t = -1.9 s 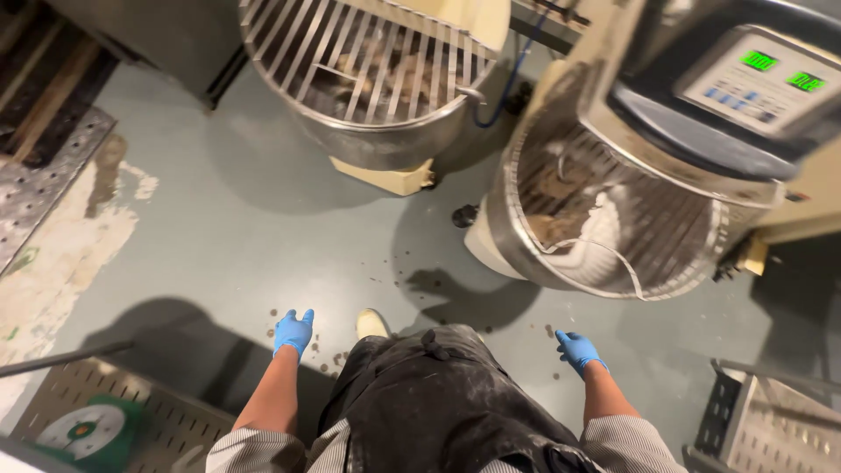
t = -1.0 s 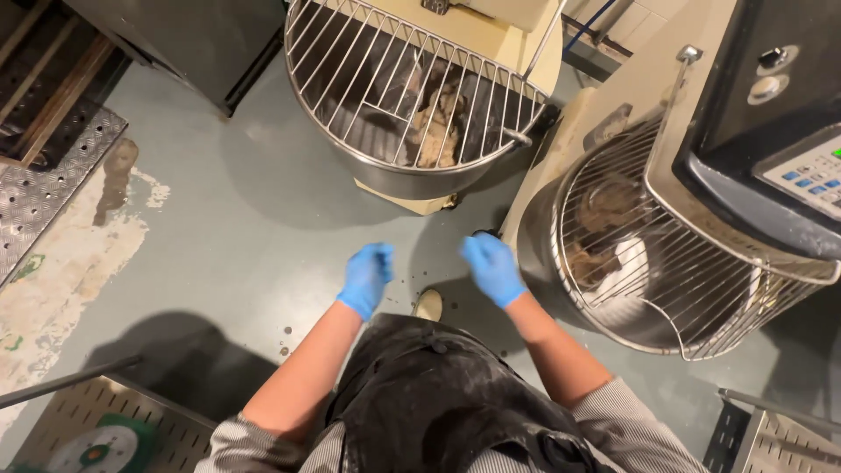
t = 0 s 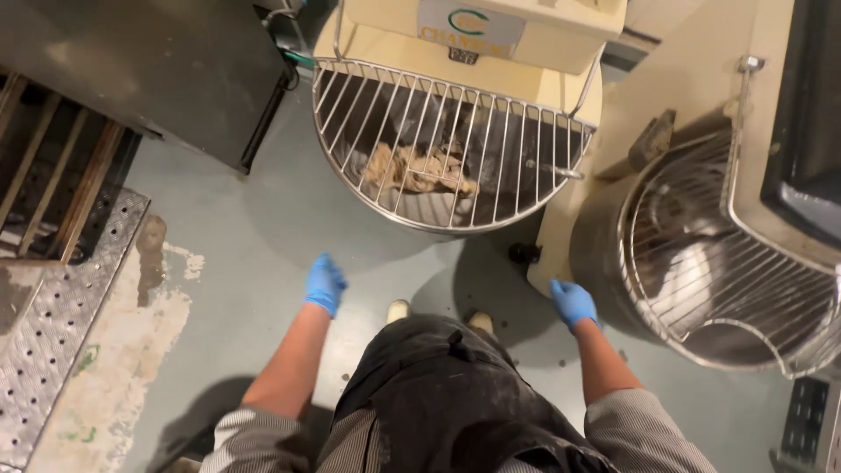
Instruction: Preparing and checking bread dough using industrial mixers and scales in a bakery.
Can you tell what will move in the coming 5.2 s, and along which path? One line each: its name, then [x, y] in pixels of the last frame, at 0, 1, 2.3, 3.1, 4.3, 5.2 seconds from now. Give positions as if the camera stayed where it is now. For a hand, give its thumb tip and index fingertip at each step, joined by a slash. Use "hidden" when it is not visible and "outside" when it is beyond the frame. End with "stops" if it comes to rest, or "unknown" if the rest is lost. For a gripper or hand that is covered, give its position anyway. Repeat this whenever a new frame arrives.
left hand: [320, 252]/[327, 266] [352, 246]/[350, 248] [325, 282]/[318, 291] [443, 315]/[430, 313] [480, 311]/[454, 306] [502, 362]/[476, 363]
right hand: [549, 286]/[553, 292] [565, 337]/[566, 347] [576, 357]/[578, 366] outside [725, 443]/[714, 452] [769, 407]/[760, 415]

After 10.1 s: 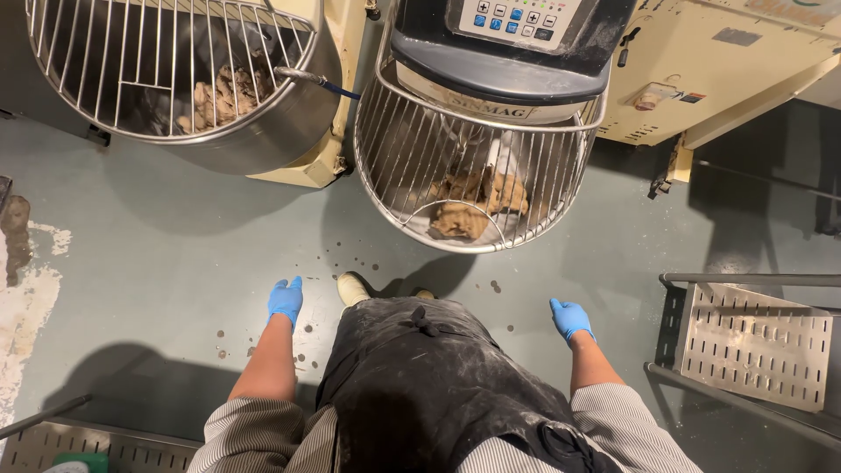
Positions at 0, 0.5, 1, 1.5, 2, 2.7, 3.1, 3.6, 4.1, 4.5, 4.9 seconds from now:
left hand: [298, 277]/[285, 282] [298, 277]/[285, 283] [296, 280]/[283, 285] [297, 280]/[283, 286] [298, 279]/[285, 286] [303, 272]/[293, 278] [302, 273]/[292, 280] [301, 277]/[292, 284] [298, 282]/[290, 289] [293, 297]/[288, 283] [227, 342]/[234, 331]
right hand: [552, 302]/[552, 313] [552, 303]/[553, 314] [550, 302]/[550, 313] [549, 301]/[551, 311] [551, 301]/[551, 312] [550, 302]/[551, 313] [553, 302]/[554, 312] [549, 298]/[552, 307] [548, 299]/[550, 309] [543, 298]/[546, 307] [409, 268]/[422, 276]

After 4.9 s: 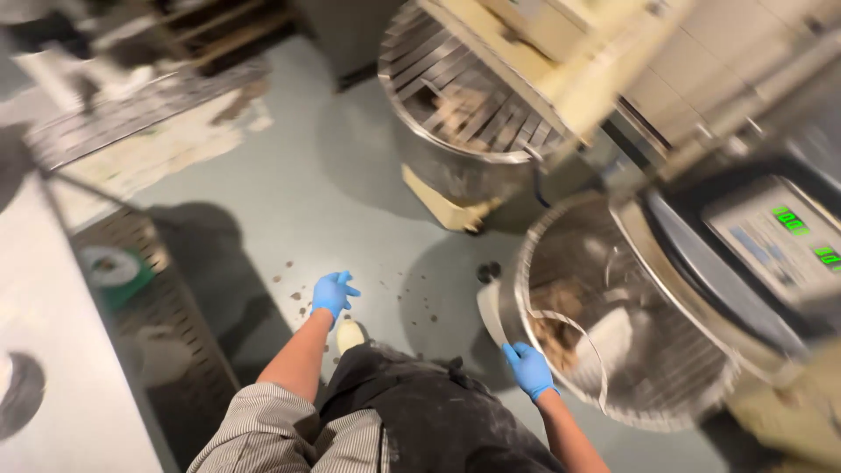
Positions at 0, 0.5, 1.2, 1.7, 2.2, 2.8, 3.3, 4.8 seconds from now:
left hand: [342, 282]/[349, 279] [180, 284]/[200, 304] [153, 158]/[161, 169] [94, 150]/[107, 148] [41, 69]/[57, 72] outside outside outside
right hand: [507, 349]/[510, 365] [401, 262]/[412, 269] [347, 170]/[357, 179] [296, 115]/[311, 121] [294, 94]/[302, 99] [160, 8]/[170, 16] [173, 19]/[184, 25] outside

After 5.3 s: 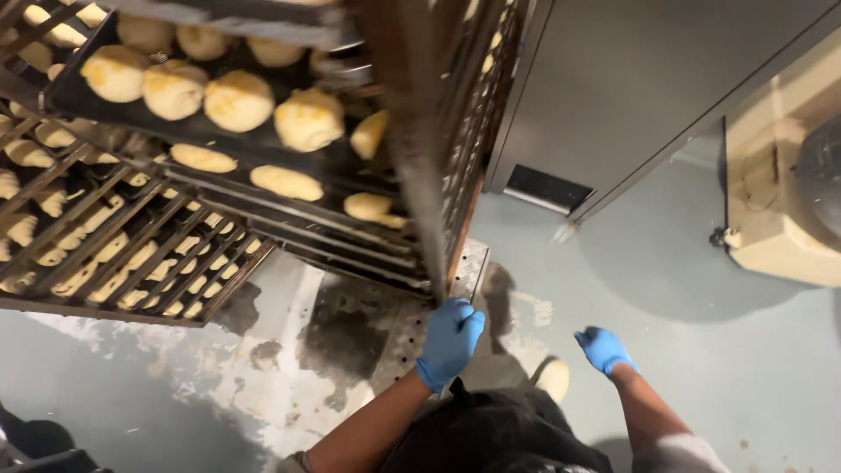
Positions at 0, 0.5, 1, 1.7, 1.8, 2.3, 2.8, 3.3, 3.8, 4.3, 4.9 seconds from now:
left hand: [481, 313]/[463, 333] [631, 248]/[646, 244] [640, 193]/[648, 182] [644, 379]/[625, 351] [674, 428]/[648, 395] outside [547, 444]/[545, 410] [527, 293]/[541, 279] [527, 317]/[543, 304] outside/[426, 461] outside
right hand: [576, 335]/[584, 343] [674, 273]/[663, 262] [634, 213]/[604, 186] [547, 199]/[556, 198] [548, 225]/[557, 222] [536, 305]/[530, 301] [554, 240]/[566, 240] [640, 216]/[643, 222] [656, 272]/[662, 274] outside [422, 413]/[420, 399]

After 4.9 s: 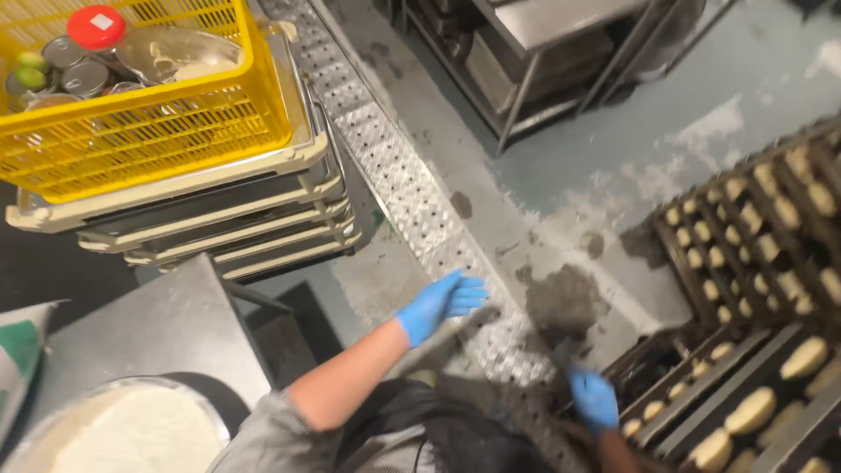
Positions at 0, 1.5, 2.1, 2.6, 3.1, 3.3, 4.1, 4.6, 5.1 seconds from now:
left hand: [458, 273]/[482, 288] [545, 119]/[557, 132] [673, 108]/[671, 129] outside/[839, 239] [661, 412]/[637, 420] outside outside outside outside
right hand: [572, 371]/[573, 374] [641, 319]/[629, 329] [677, 303]/[661, 313] [787, 429]/[770, 425] outside/[433, 450] outside outside outside outside

